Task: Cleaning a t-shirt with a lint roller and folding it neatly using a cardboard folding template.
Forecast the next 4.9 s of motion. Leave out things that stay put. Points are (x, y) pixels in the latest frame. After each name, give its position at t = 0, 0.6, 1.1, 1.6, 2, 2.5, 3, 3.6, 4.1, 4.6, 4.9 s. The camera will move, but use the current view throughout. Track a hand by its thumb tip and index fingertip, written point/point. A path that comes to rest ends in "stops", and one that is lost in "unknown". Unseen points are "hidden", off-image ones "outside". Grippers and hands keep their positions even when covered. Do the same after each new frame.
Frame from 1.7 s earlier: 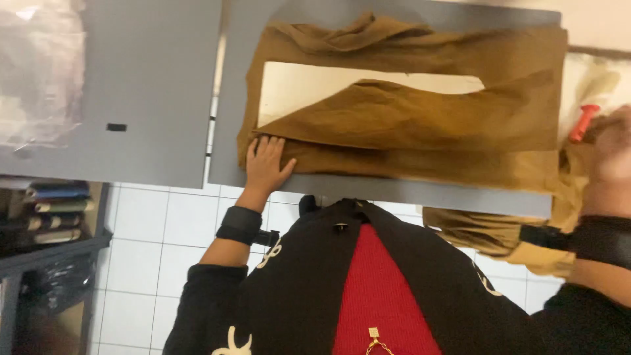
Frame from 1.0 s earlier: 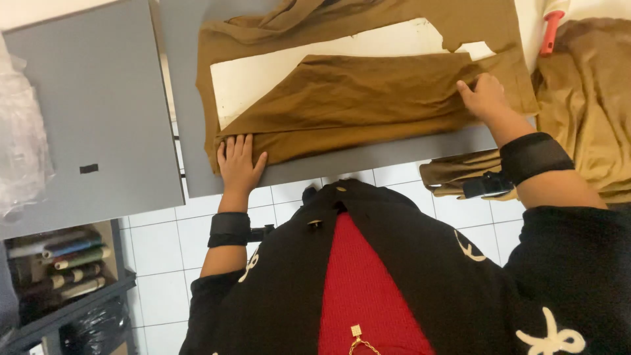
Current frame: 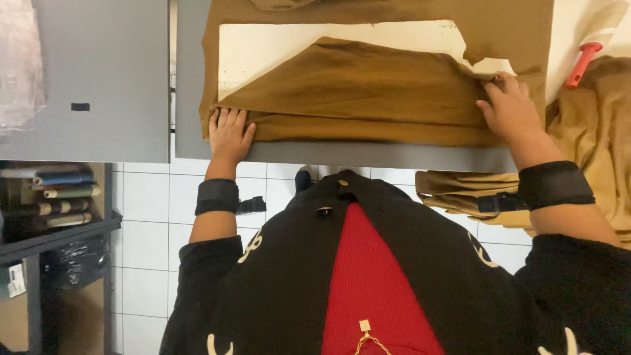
brown long-sleeved t-shirt: (375, 75) (380, 78) (371, 73) (345, 72) (356, 61) (369, 58) (377, 88) (376, 77) (372, 98) (369, 87) (365, 77)
left hand: (254, 125)/(244, 108) (251, 129)/(241, 112) (251, 127)/(239, 113) (252, 122)/(243, 106) (230, 114)/(226, 102) (248, 93)/(242, 83) (245, 76)/(260, 52) (253, 83)/(268, 81) (269, 135)/(270, 119) (262, 122)/(238, 100) (234, 100)/(227, 86)
right hand: (481, 105)/(486, 86) (483, 119)/(474, 94) (430, 1)/outside outside (296, 50)/(267, 71) (479, 63)/(471, 37) (533, 8)/outside outside (496, 116)/(504, 100) (493, 110)/(498, 99) (497, 101)/(502, 89)

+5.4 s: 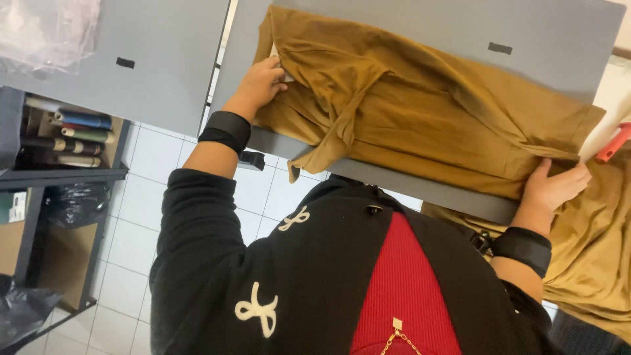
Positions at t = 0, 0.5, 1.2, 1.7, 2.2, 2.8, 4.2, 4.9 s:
brown long-sleeved t-shirt: (414, 106) (418, 110) (420, 115) (411, 113) (415, 111) (426, 108) (417, 80) (445, 90)
left hand: (285, 89)/(280, 81) (277, 76)/(280, 65) (316, 107)/(322, 92) outside (229, 115)/(225, 110) (272, 106)/(283, 99) (279, 78)/(272, 56) (314, 75)/(309, 50)
right hand: (546, 167)/(580, 162) (574, 180)/(597, 172) (566, 183)/(578, 182) unknown

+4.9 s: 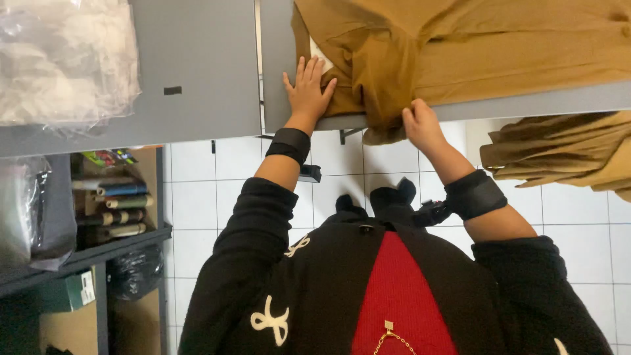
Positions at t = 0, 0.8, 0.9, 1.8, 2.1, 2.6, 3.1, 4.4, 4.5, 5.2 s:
brown long-sleeved t-shirt: (468, 44) (456, 53) (454, 56) (456, 47) (452, 45) (456, 50) (434, 58) (470, 57) (469, 55) (457, 65)
left hand: (334, 81)/(321, 60) (331, 81)/(319, 63) (331, 81)/(319, 63) (329, 82)/(316, 61) (328, 78)/(317, 53) (332, 89)/(338, 65) (335, 97)/(341, 85) (347, 95)/(353, 85) (347, 95)/(353, 84) (326, 88)/(324, 83)
right hand: (404, 111)/(410, 107) (418, 193)/(426, 167) (416, 195)/(425, 174) (376, 174)/(383, 175) (382, 168)/(391, 170) (378, 168)/(389, 169) (371, 143)/(363, 130) (490, 212)/(489, 199) (518, 209)/(517, 196) outside

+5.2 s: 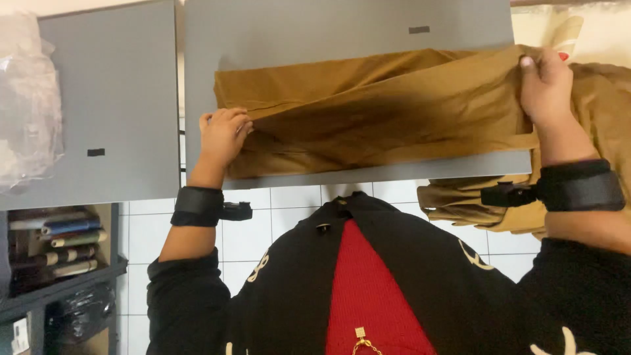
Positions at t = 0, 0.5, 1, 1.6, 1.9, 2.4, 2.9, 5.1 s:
brown long-sleeved t-shirt: (373, 113) (372, 102) (369, 99) (367, 107) (369, 100) (365, 109) (355, 112) (334, 113)
white cardboard folding template: (229, 104) (229, 104) (229, 104) (229, 104) (229, 104) (229, 104) (225, 129) (58, 118)
left hand: (249, 126)/(248, 122) (256, 137)/(238, 114) (252, 137)/(237, 115) (251, 138)/(237, 116) (251, 138)/(237, 115) (251, 137)/(236, 117) (226, 126)/(219, 130) (220, 168)/(204, 135)
right hand: (529, 63)/(527, 64) (468, 95)/(480, 71) (494, 111)/(488, 105) (523, 51)/(531, 53) (491, 88)/(499, 57) (504, 124)/(527, 95) (504, 117)/(521, 104) (492, 149)/(507, 135)

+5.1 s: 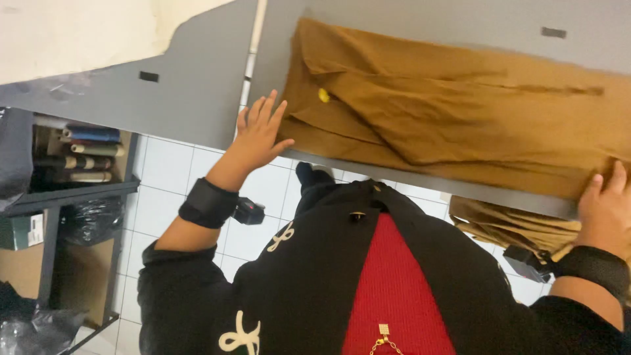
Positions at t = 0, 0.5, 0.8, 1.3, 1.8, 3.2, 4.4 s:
brown long-sleeved t-shirt: (458, 113) (458, 113) (448, 102) (434, 103) (467, 99) (379, 91) (358, 79)
left hand: (292, 145)/(282, 104) (300, 120)/(273, 98) (367, 138)/(367, 108) (367, 140)/(367, 111) (364, 136)/(367, 110) (347, 125)/(353, 109) (352, 142)/(358, 128)
right hand: (597, 178)/(620, 166) (590, 161)/(610, 156) (603, 120)/(602, 128) (601, 121)/(614, 129) outside (488, 135)/(495, 132) (450, 101)/(456, 103)

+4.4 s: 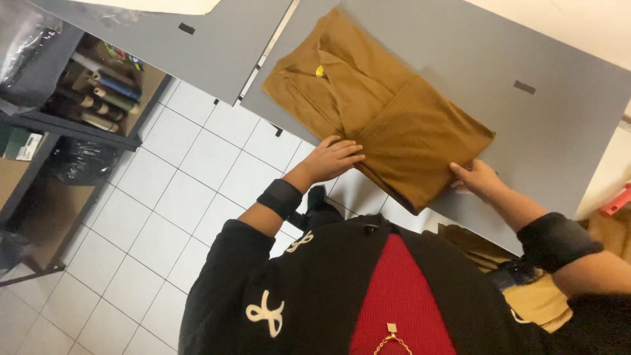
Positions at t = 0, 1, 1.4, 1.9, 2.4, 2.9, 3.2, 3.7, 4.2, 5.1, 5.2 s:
brown long-sleeved t-shirt: (380, 113) (424, 126) (441, 136) (428, 147) (429, 149) (422, 143) (404, 143) (425, 141) (410, 138) (401, 137) (401, 138)
left hand: (351, 167)/(362, 156) (334, 138)/(344, 131) (346, 148)/(358, 140) (341, 151)/(356, 146) (339, 154)/(353, 153) (333, 142)/(348, 148) (321, 114)/(326, 112) (306, 110)/(307, 98) (340, 178)/(343, 166) (359, 94)/(352, 88) (361, 94)/(354, 88)
right hand: (451, 165)/(456, 169) (390, 113)/(392, 95) (390, 158)/(395, 139) (369, 179)/(367, 167) (348, 191)/(358, 160) (352, 201)/(349, 166) (377, 184)/(367, 174) (505, 114)/(531, 99) (441, 199)/(455, 193) (463, 137)/(473, 134) (462, 135)/(472, 134)

